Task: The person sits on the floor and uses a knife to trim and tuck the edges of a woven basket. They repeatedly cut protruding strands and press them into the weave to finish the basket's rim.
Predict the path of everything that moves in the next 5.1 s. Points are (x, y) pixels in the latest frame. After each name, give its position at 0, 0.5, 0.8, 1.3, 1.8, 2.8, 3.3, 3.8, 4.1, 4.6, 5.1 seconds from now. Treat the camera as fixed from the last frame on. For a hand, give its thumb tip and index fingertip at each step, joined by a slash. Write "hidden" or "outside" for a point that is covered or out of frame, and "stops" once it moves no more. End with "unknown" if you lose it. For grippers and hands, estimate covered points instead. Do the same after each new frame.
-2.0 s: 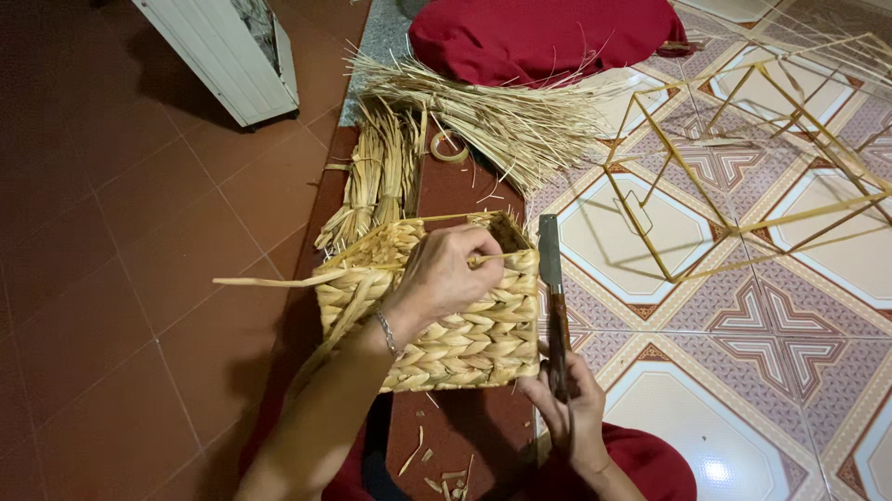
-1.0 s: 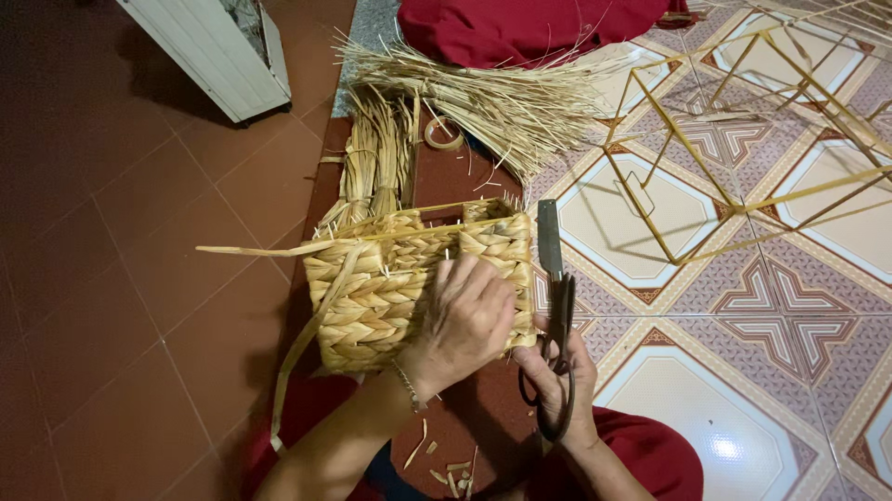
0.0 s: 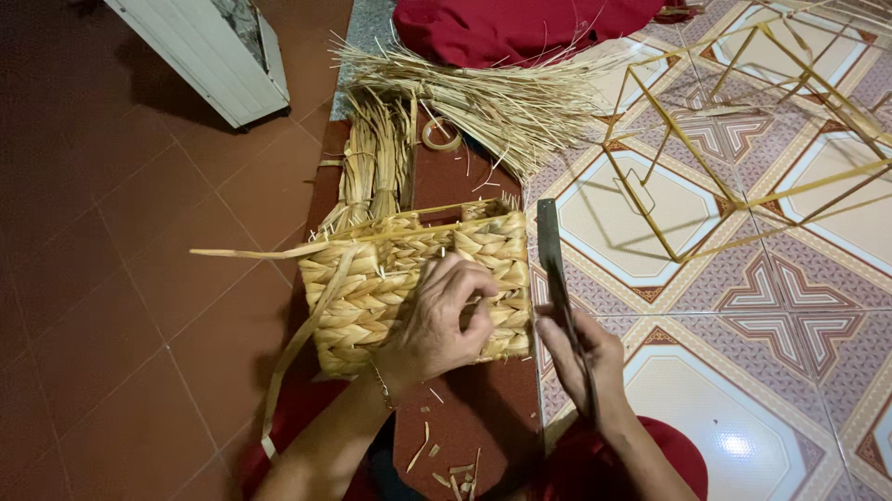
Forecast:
large black scissors: (571, 334) (556, 301) (560, 292) (564, 319) (525, 327) (516, 325) (514, 322) (572, 311) (600, 325) (542, 385) (500, 412)
left hand: (477, 300)/(487, 292) (401, 287)/(402, 285) (422, 286)/(436, 263) (449, 301)/(430, 285) (449, 313)/(426, 299) (447, 314)/(426, 310) (448, 313)/(428, 310) (442, 309)/(427, 299) (434, 297)/(445, 264) (436, 302)/(432, 285) (444, 317)/(433, 302)
right hand: (539, 325)/(540, 304) (520, 293)/(533, 284) (525, 289)/(539, 284) (526, 339)/(552, 278) (497, 356)/(536, 311) (476, 352)/(528, 319) (479, 349)/(530, 326) (541, 321)/(569, 299) (578, 329)/(602, 329) (537, 373)/(546, 362) (479, 345)/(477, 315)

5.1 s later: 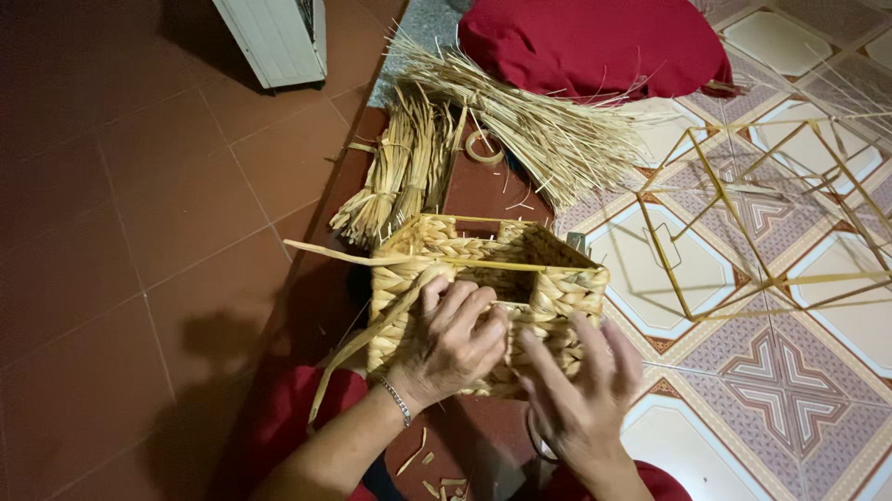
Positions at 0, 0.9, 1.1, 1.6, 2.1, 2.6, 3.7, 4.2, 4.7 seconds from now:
woven straw basket: (486, 306) (487, 307) (490, 304) (492, 301) (493, 305) (501, 305) (504, 312) (497, 317) (496, 314)
left hand: (503, 331)/(497, 314) (443, 325)/(445, 296) (442, 321)/(457, 297) (445, 319)/(470, 300) (441, 326)/(452, 295) (400, 334)/(389, 308) (401, 297)/(409, 261) (409, 330)/(407, 296) (413, 288)/(413, 284)
right hand: (527, 365)/(537, 336) (507, 348)/(515, 318) (497, 347)/(501, 316) (491, 336)/(494, 305) (491, 337)/(490, 306) (491, 338)/(500, 308) (463, 322)/(475, 277) (459, 329)/(443, 296) (454, 330)/(443, 297)

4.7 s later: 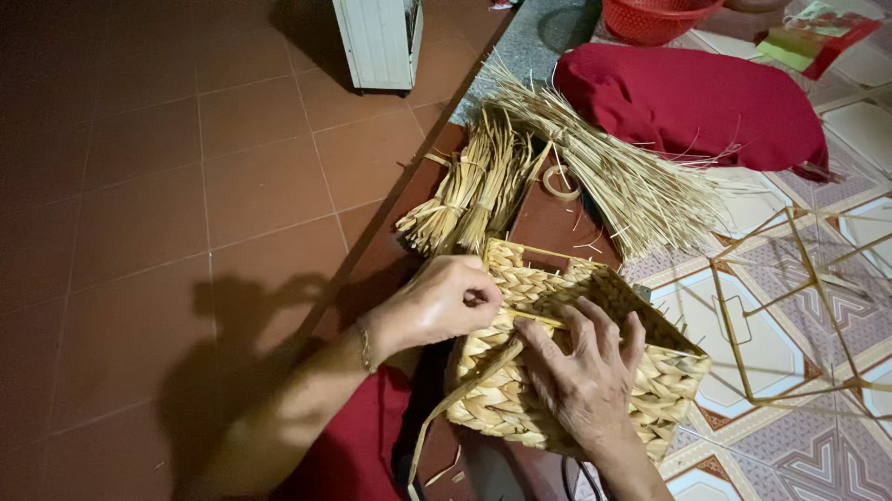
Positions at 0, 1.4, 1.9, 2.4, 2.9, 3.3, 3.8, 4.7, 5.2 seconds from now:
woven straw basket: (574, 351) (574, 359) (573, 360) (574, 363) (590, 370) (603, 389) (554, 398) (535, 401) (449, 407)
wooden-handled knife: (641, 294) (641, 294) (641, 294) (641, 294) (641, 294) (641, 294) (641, 294) (641, 294) (609, 351)
left hand: (495, 305)/(495, 301) (483, 342)/(492, 326) (478, 339)/(493, 329) (493, 348)/(487, 346) (522, 381)/(514, 371) (497, 349)/(500, 311) (523, 362)/(509, 341) (517, 424)/(506, 415) (371, 369)/(372, 361)
right hand: (525, 356)/(524, 321) (514, 388)/(507, 343) (512, 382)/(507, 338) (578, 371)/(590, 334) (604, 379)/(619, 382) (670, 364)/(695, 414) (729, 364)/(718, 398) outside/(683, 470) (600, 418)/(613, 399)

